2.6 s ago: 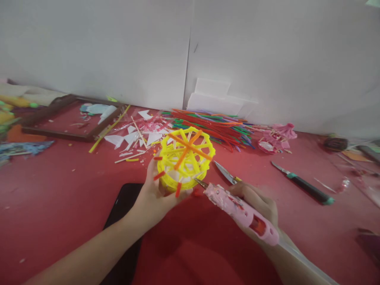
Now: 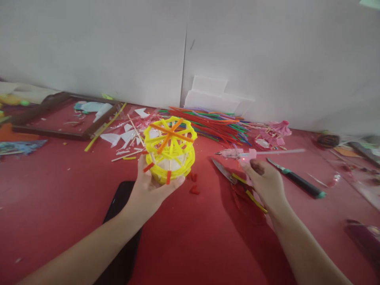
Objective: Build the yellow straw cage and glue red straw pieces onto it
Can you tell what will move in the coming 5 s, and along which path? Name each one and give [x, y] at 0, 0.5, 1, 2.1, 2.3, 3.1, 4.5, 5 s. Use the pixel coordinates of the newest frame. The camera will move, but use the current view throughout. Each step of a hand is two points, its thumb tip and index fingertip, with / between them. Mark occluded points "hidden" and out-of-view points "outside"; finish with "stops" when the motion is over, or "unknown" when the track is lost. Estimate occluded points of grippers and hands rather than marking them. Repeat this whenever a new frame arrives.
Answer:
yellow straw cage: [170, 150] [172, 151] [175, 151] [194, 166] [194, 166] [196, 168] stops
pink hot glue gun: [240, 158] [244, 166] stops
short red straw piece: [195, 192] [195, 192] [204, 190] hidden hidden hidden hidden hidden
right hand: [243, 163]/[247, 165] [219, 180]/[216, 179] [207, 189]/[204, 194] [204, 192]/[204, 198] [205, 191]/[205, 198] [205, 193]/[208, 201] [203, 195]/[210, 205] [205, 192]/[210, 201]

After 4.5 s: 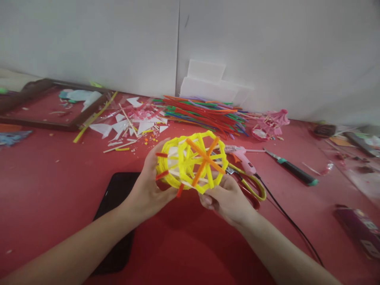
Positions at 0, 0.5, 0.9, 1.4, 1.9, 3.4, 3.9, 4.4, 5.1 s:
yellow straw cage: [192, 162] [192, 159] [191, 159] [184, 150] [190, 153] [175, 144] [166, 139] [172, 140] [174, 141]
pink hot glue gun: [240, 155] [240, 155] [240, 155] [240, 155] [240, 155] [254, 141] [246, 158] [231, 191] [231, 187]
short red straw piece: hidden hidden hidden [194, 175] [194, 181] [162, 162] [159, 162] [164, 169] [164, 169]
left hand: [185, 186]/[169, 145] [185, 184]/[170, 146] [186, 184]/[172, 150] [190, 180]/[182, 158] [189, 186]/[182, 161] [183, 173]/[170, 154] [179, 166]/[159, 144] [179, 170]/[156, 141] [179, 171]/[156, 142]
right hand: [197, 184]/[204, 194] [199, 181]/[205, 190] [198, 181]/[205, 191] [207, 173]/[208, 172] [205, 176]/[208, 171] [246, 153]/[251, 150] unknown

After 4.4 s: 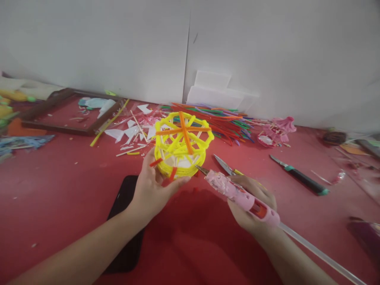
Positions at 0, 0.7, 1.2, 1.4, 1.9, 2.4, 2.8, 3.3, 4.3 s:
yellow straw cage: [182, 146] [183, 146] [182, 145] [181, 146] [178, 144] [166, 138] [170, 141] [184, 146] [200, 157]
pink hot glue gun: [240, 196] [240, 193] [240, 192] [240, 192] [241, 166] [241, 153] [244, 164] stops
short red straw piece: [173, 173] [174, 173] [173, 171] [173, 172] [169, 169] [161, 161] [165, 161] [176, 166] [188, 183]
short red straw piece: [195, 193] [195, 193] [195, 193] [195, 193] [195, 193] [195, 193] [195, 193] [208, 188] [210, 182]
left hand: [188, 174]/[166, 146] [188, 175]/[166, 147] [187, 175]/[166, 145] [188, 174]/[167, 144] [186, 171]/[165, 145] [182, 166]/[167, 151] [184, 167]/[165, 152] [188, 173]/[174, 150] [190, 186]/[176, 151]
right hand: [229, 192]/[225, 188] [229, 192]/[227, 192] [229, 191]/[230, 196] [230, 191]/[230, 195] unknown

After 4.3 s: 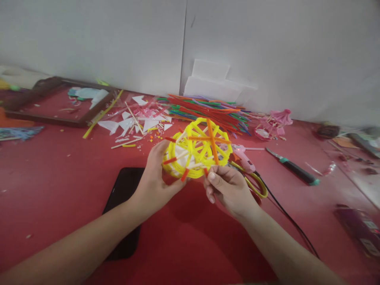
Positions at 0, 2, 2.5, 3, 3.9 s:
short red straw piece: [185, 174] [185, 178] [185, 180] [177, 174] [163, 165]
short red straw piece: [206, 172] [207, 176] [206, 178] [206, 178] [181, 185]
right hand: [207, 173]/[209, 181] [207, 172]/[209, 180] [206, 173]/[207, 181] [206, 174]/[210, 182] [204, 181]/[198, 182]

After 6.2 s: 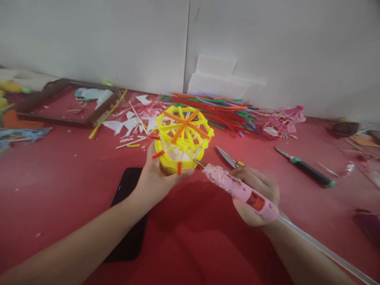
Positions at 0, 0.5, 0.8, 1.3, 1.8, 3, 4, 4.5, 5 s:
yellow straw cage: [183, 140] [181, 139] [180, 138] [182, 137] [170, 133] [177, 146] [174, 139] [195, 148] [198, 149]
pink hot glue gun: [239, 191] [240, 191] [240, 191] [254, 145] [247, 150] [249, 153] stops
short red straw piece: [158, 155] [157, 154] [156, 153] [155, 152] [149, 152] hidden [154, 152] [168, 162] [169, 164]
short red straw piece: [179, 168] [178, 167] [177, 166] [177, 168] [170, 165] [162, 170] [173, 164] [187, 178] [189, 180]
short red straw piece: hidden hidden hidden hidden [199, 165] hidden [214, 177] [212, 179] [207, 181]
left hand: [193, 167]/[173, 143] [195, 168]/[174, 143] [193, 166]/[173, 140] [195, 170]/[186, 148] [193, 163]/[184, 138] [193, 179]/[192, 157] [193, 167]/[187, 149] [197, 177]/[179, 148] [198, 178]/[181, 148]
right hand: [236, 191]/[234, 190] [238, 194]/[236, 191] [236, 193]/[235, 191] [245, 155]/[253, 160] [249, 153]/[252, 161] [212, 185]/[204, 185] [218, 174]/[213, 174] [213, 178]/[225, 175] [210, 179]/[222, 175]

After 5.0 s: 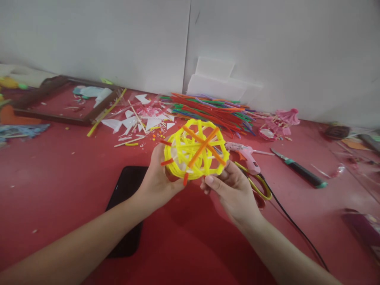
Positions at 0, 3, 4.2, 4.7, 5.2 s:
yellow straw cage: [195, 149] [196, 149] [196, 155] [188, 147] [180, 141]
pink hot glue gun: [245, 154] [245, 154] [245, 152] [247, 163] [251, 186]
short red straw piece: [167, 162] [167, 160] [166, 174] [162, 166] [159, 158]
short red straw piece: [186, 179] [185, 177] [183, 188] [178, 177] [173, 167]
left hand: [195, 177]/[179, 147] [194, 176]/[180, 144] [196, 187]/[181, 147] unknown
right hand: [206, 178]/[218, 174] [214, 173]/[218, 175] [242, 161]/[248, 166] unknown

